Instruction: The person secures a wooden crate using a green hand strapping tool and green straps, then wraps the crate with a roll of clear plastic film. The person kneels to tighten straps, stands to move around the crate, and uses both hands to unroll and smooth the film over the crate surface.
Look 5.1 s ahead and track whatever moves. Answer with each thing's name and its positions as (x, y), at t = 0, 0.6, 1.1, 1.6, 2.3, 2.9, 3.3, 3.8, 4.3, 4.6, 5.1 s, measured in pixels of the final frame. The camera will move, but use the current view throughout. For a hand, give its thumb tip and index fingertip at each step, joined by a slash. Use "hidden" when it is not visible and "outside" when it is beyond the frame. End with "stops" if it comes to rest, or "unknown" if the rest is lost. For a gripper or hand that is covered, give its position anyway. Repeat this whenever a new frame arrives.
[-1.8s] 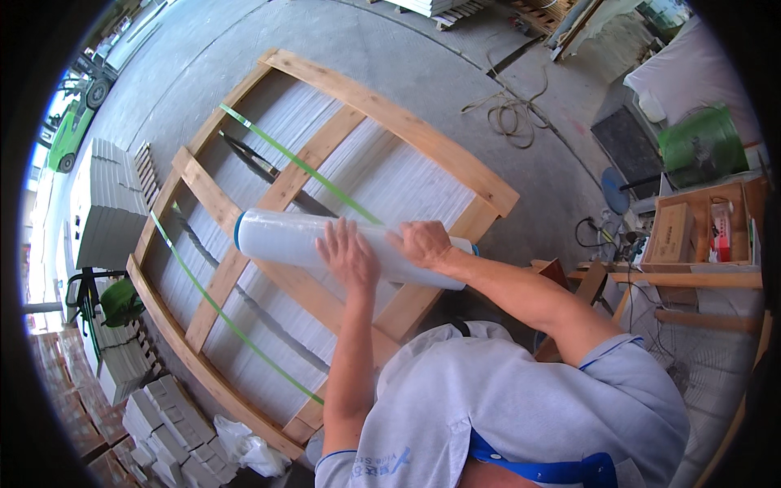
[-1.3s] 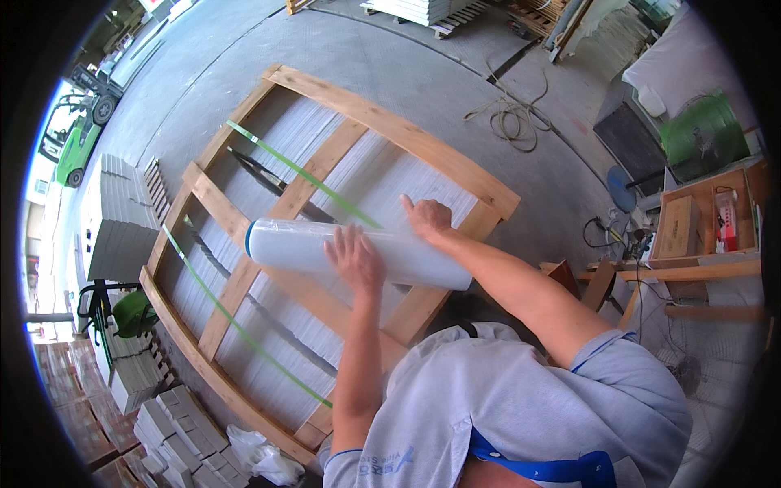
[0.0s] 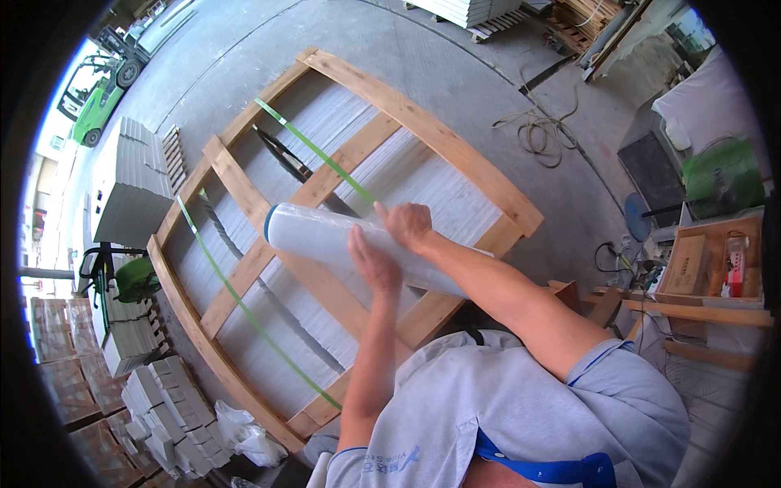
roll of clear plastic film: (376, 248) (372, 248) (375, 249) (376, 248) (381, 261) (382, 257) (381, 254) (383, 256) (372, 273) (370, 284) (359, 328)
left hand: (377, 243)/(358, 227) (375, 246)/(355, 229) (377, 249)/(358, 230) (375, 247)/(357, 228) (381, 231)/(373, 233) (383, 216)/(372, 223) (385, 210)/(372, 218) (383, 215)/(372, 219) (353, 222)/(343, 226) (337, 219)/(332, 223) (357, 237)/(350, 236)
right hand: (377, 209)/(397, 223) (364, 211)/(380, 221) (392, 219)/(398, 224) (398, 221)/(405, 218) (434, 219)/(435, 227) (469, 264)/(470, 255) (460, 248)/(464, 246) (460, 222)/(461, 225) (455, 228)/(452, 233) (457, 229)/(456, 236) (425, 233)/(422, 242)

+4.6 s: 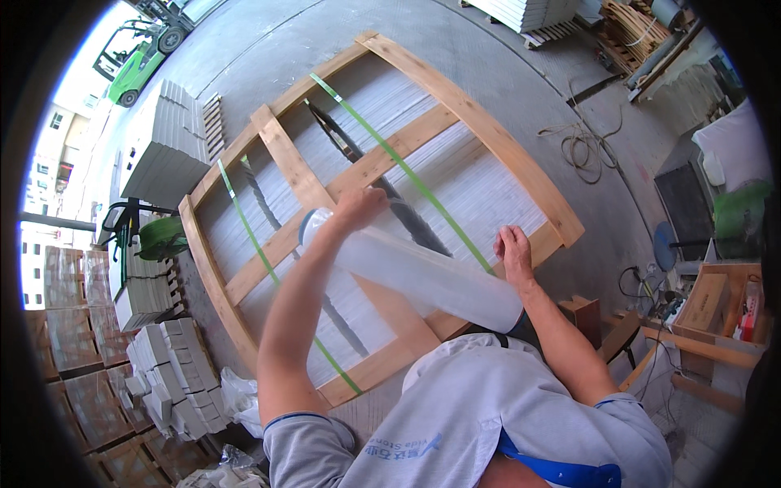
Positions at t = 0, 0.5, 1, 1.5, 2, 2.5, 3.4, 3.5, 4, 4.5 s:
roll of clear plastic film: (411, 271) (406, 310) (409, 373) (413, 346) (418, 349) (420, 353) (579, 299) (591, 284) (594, 254) (580, 245)
left hand: (388, 201)/(381, 205) (422, 219)/(413, 217) (497, 228)/(492, 209) (427, 251)/(433, 256) (319, 280)/(307, 277) (329, 327)/(328, 337) (501, 323)/(483, 312) (525, 321)/(502, 311) (574, 298)/(557, 293) (589, 284)/(580, 285)
right hand: (503, 228)/(501, 236) (484, 226)/(479, 235) (491, 219)/(475, 212) (430, 221)/(420, 213) (437, 241)/(440, 277) (515, 262)/(512, 308) (704, 215)/(697, 240) (698, 206)/(694, 227) (645, 147)/(643, 160) (593, 144)/(594, 154)

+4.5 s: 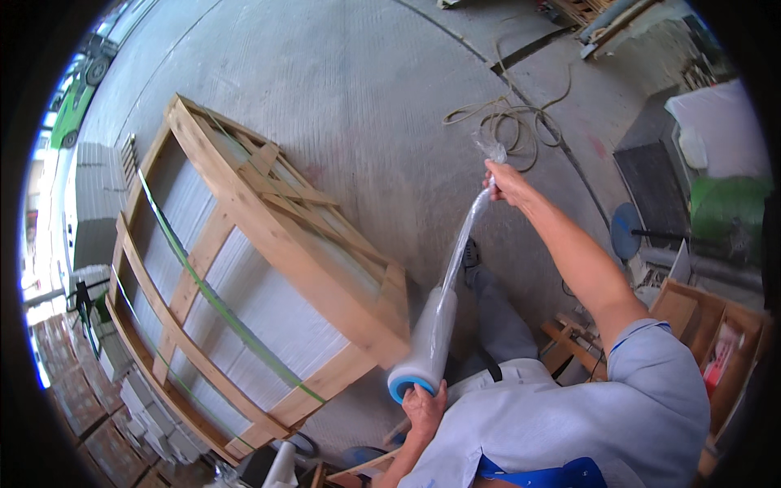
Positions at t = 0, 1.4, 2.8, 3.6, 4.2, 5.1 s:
roll of clear plastic film: (430, 342) (425, 287) (423, 285) (425, 283) (426, 288) (400, 357)
left hand: (444, 382)/(427, 387) (453, 308)/(440, 317) (452, 306)/(437, 313) (447, 306)/(433, 313) (437, 315)/(419, 322) (383, 389)/(375, 379)
right hand: (485, 162)/(486, 178) (357, 234)/(360, 239) (352, 240)/(355, 242) (388, 256)/(383, 252) (525, 350)/(522, 352) (446, 420)/(440, 419)

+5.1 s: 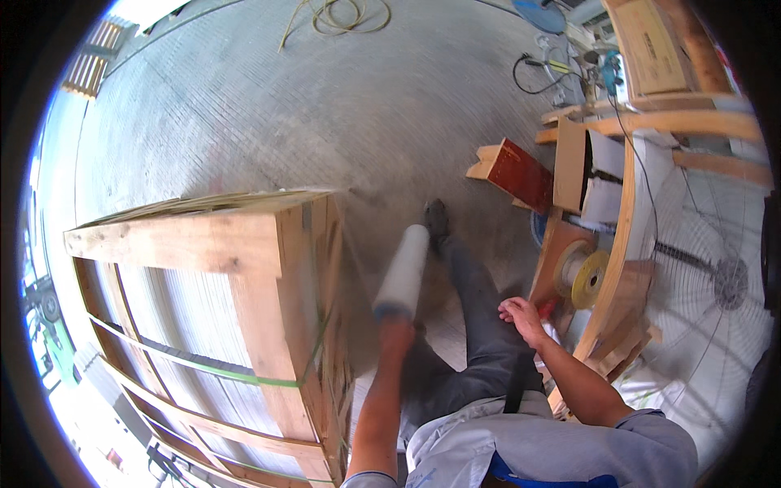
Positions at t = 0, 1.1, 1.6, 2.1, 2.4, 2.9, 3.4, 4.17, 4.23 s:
roll of clear plastic film: (404, 272) (396, 346) (387, 369) (379, 394) (384, 404) (380, 420) (368, 428) (342, 433) (340, 432)
left hand: (414, 320)/(398, 316) (401, 365)/(388, 366) (391, 395)/(379, 392) (382, 405)/(372, 407) (392, 427)/(380, 424) (385, 432)/(371, 432) (365, 447)/(355, 445) (334, 446)/(319, 437) (330, 445)/(316, 437)
right hand: (508, 303)/(502, 307) (479, 426)/(474, 426) (455, 446)/(452, 446) (448, 454)/(444, 454) (455, 459)/(452, 459) (425, 474)/(421, 473) (391, 485)/(386, 483) outside/(333, 486) (332, 487)/(328, 485)

